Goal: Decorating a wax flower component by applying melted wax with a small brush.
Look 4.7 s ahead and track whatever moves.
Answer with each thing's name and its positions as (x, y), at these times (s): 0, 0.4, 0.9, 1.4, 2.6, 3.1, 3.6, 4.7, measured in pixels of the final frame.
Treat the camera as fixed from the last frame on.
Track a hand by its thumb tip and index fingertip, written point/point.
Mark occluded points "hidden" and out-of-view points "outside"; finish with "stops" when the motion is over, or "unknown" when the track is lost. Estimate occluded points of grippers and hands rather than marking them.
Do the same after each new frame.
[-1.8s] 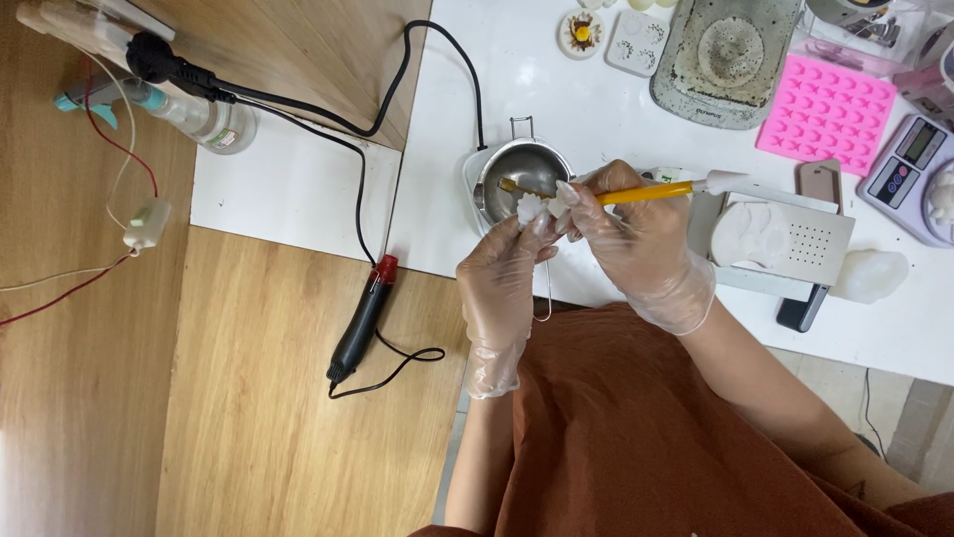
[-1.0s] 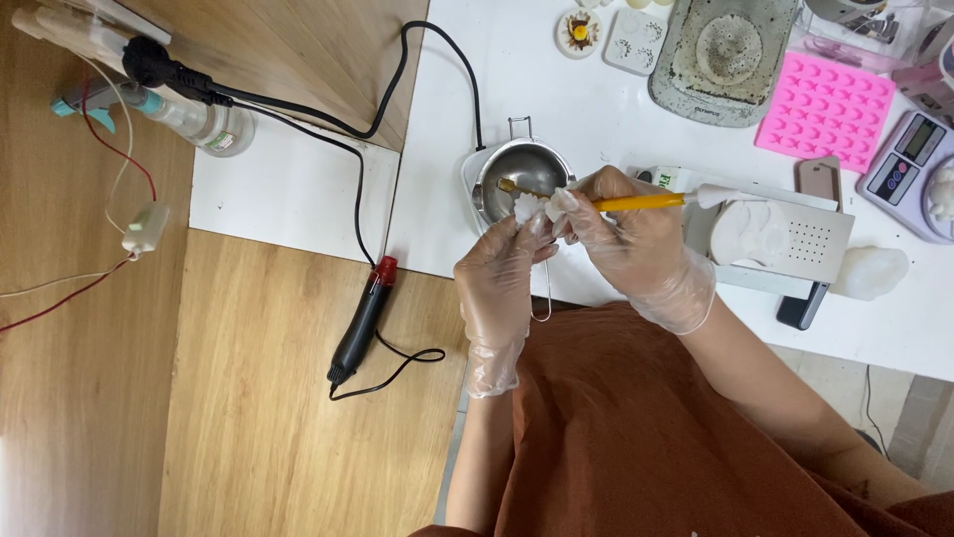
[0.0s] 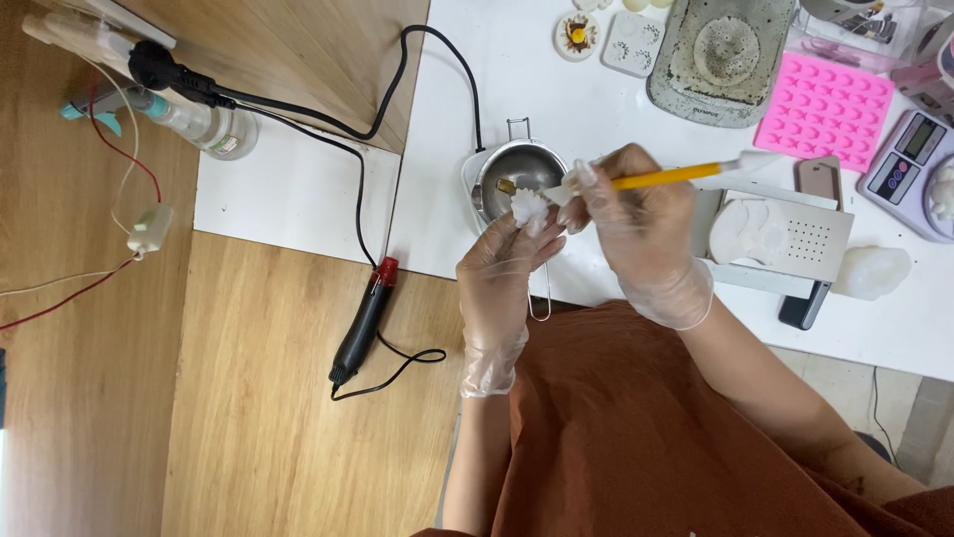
small yellow-handled brush: (650, 179) (653, 174) (650, 175) (645, 183) (638, 194) (627, 172) (602, 215) (620, 168)
right hand: (578, 175)/(580, 193) (582, 174)/(586, 194) (579, 176)/(582, 197) (579, 178)/(581, 200) (576, 173)/(583, 206) (578, 154)/(585, 185) (554, 209)/(556, 206) (566, 167)/(562, 191)

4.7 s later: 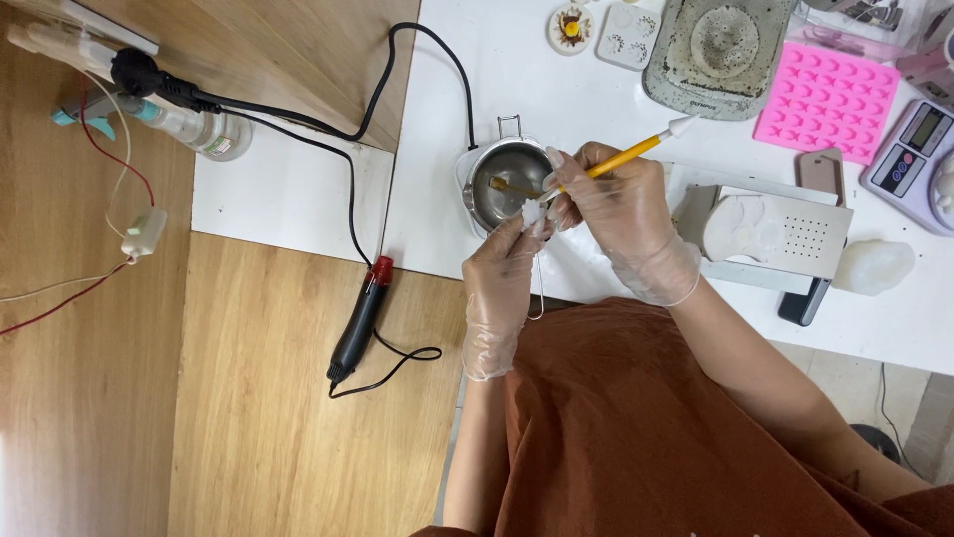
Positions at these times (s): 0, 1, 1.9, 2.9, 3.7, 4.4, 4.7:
small yellow-handled brush: (613, 161) (609, 169) (627, 176) (609, 192) (606, 194) (599, 202) (599, 203)
right hand: (557, 161)/(554, 186) (555, 170)/(551, 193) (573, 163)/(568, 189) (558, 181)/(561, 198) (555, 183)/(556, 201) (551, 189)/(554, 209) (552, 190)/(551, 210)

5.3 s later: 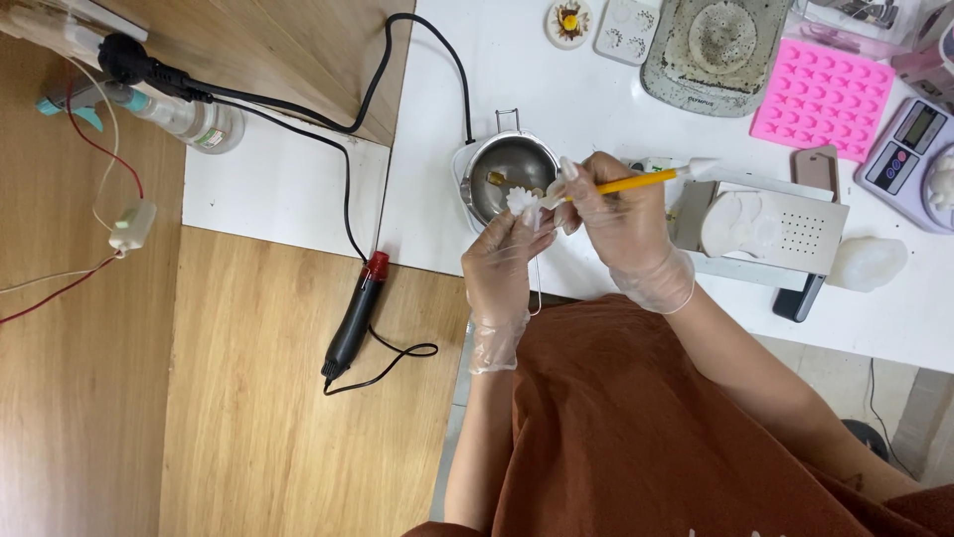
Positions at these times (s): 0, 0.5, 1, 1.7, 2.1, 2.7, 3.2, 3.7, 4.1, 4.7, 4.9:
small yellow-handled brush: (620, 185) (637, 172) (633, 174) (624, 181) (629, 178) (609, 173) (602, 176) (616, 172) (610, 176) (590, 193) (596, 185)
left hand: (530, 216)/(532, 199) (533, 209)/(540, 195) (534, 211)/(542, 200) (535, 214)/(540, 199) (536, 210)/(540, 196) (515, 206)/(525, 197) (510, 205)/(520, 196) (515, 209)/(513, 195) (523, 209)/(519, 193) (527, 214)/(523, 201) (521, 210)/(515, 197)
right hand: (563, 174)/(565, 201) (585, 152)/(577, 181) (580, 156)/(573, 185) (570, 166)/(577, 205) (581, 156)/(573, 188) (564, 158)/(562, 176) (557, 167)/(558, 186) (568, 161)/(559, 185) (559, 169)/(553, 191) (546, 194)/(558, 202) (549, 185)/(554, 198)

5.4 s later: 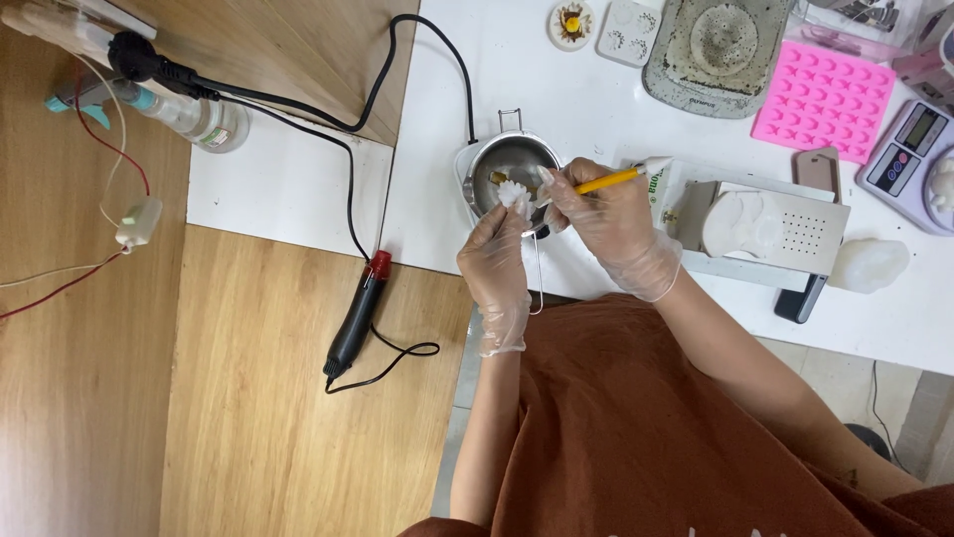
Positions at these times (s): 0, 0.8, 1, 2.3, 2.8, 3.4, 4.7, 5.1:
white wax flower: (513, 195) (506, 191) (507, 185) (528, 200) (544, 215) (513, 198) (536, 198) (536, 196)
small yellow-handled brush: (593, 185) (603, 178) (609, 174) (618, 178) (612, 186) (603, 197) (630, 149) (624, 167)
left hand: (519, 210)/(513, 200) (509, 199)/(512, 189) (514, 200)/(513, 187) (533, 210)/(534, 197) (546, 228)/(549, 216) (503, 195)/(506, 192) (525, 198)/(528, 187) (524, 196)/(527, 188)
right hand: (545, 180)/(551, 203) (559, 172)/(559, 187) (566, 164)/(564, 178) (572, 165)/(567, 176) (577, 170)/(548, 165) (564, 187)/(539, 178) (581, 136)/(572, 171) (576, 151)/(565, 175)

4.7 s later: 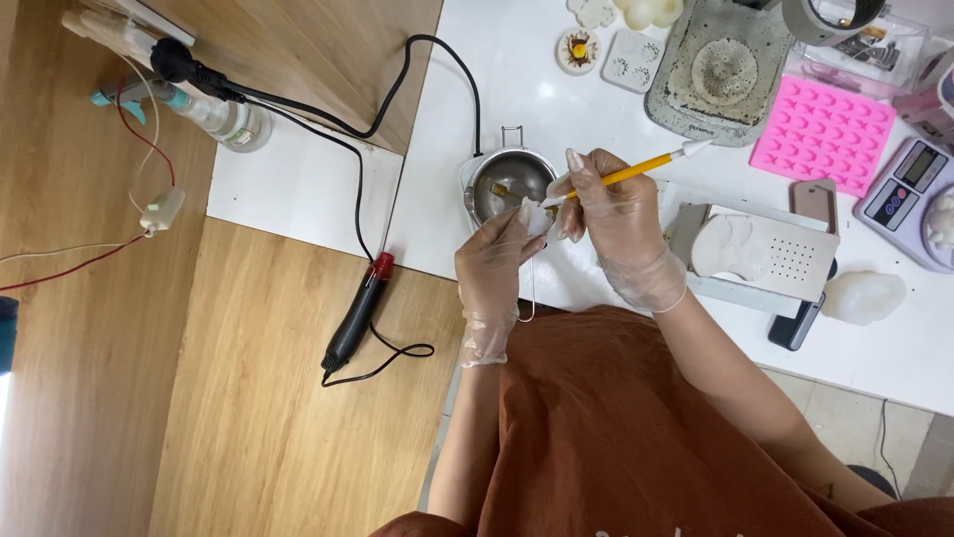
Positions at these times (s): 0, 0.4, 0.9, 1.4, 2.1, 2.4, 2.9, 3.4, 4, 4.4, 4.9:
white wax flower: (534, 216) (534, 214) (536, 222) (531, 226) (514, 216) (514, 214) (520, 209) (523, 210) (525, 208) (525, 209) (533, 206)
small yellow-handled brush: (620, 175) (615, 191) (611, 181) (601, 188) (598, 188) (598, 184) (601, 183) (602, 184) (601, 190) (596, 191) (625, 181)
left hand: (523, 215)/(528, 206) (522, 213)/(527, 207) (524, 218)/(528, 212) (521, 219)/(523, 219) (504, 214)/(509, 209) (507, 215)/(509, 208) (514, 210)/(511, 199) (515, 211)/(513, 200) (521, 211)/(517, 200) (522, 213)/(516, 203) (528, 209)/(523, 197)
right hand: (575, 160)/(567, 192) (570, 173)/(560, 195) (568, 173)/(562, 202) (559, 185)/(562, 207) (557, 182)/(556, 206) (559, 174)/(553, 199) (560, 170)/(551, 197) (562, 170)/(554, 195) (561, 173)/(555, 197) (558, 180)/(553, 202) (587, 165)/(570, 193)

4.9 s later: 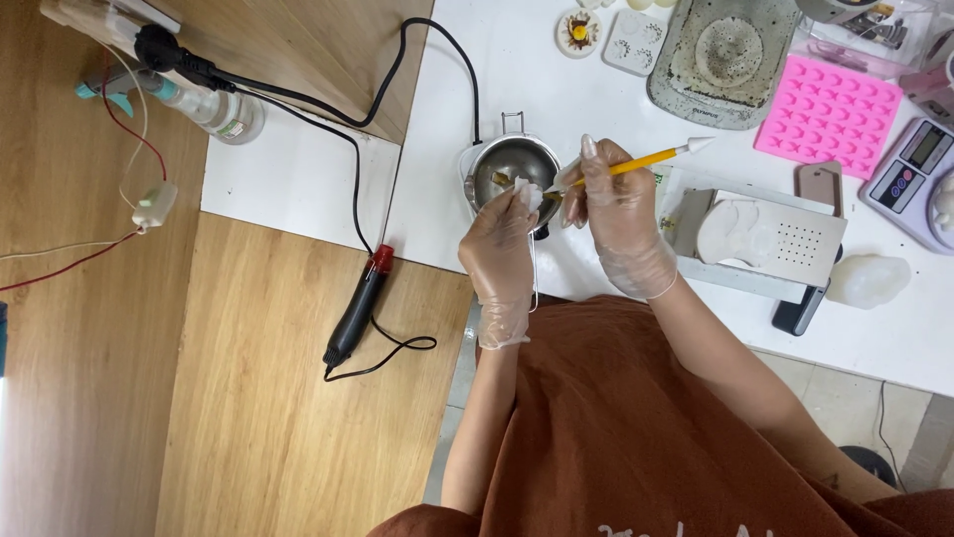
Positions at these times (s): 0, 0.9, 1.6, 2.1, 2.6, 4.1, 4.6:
white wax flower: (529, 195) (530, 197) (527, 196) (521, 196) (513, 196) stops
small yellow-handled brush: (623, 167) (613, 178) (606, 182) (596, 180) (599, 171) (606, 184) (612, 182)
left hand: (524, 198)/(519, 186) (526, 198)/(522, 188) (525, 200)/(520, 188) (521, 198)/(515, 187) (515, 201)/(510, 189) (494, 196)/(496, 188) (501, 196)/(501, 186)
right hand: (584, 151)/(567, 181) (570, 161)/(566, 188) (564, 168)/(559, 189) (559, 165)/(550, 184) (567, 156)/(556, 181) (569, 172)/(561, 189) (574, 164)/(564, 189)

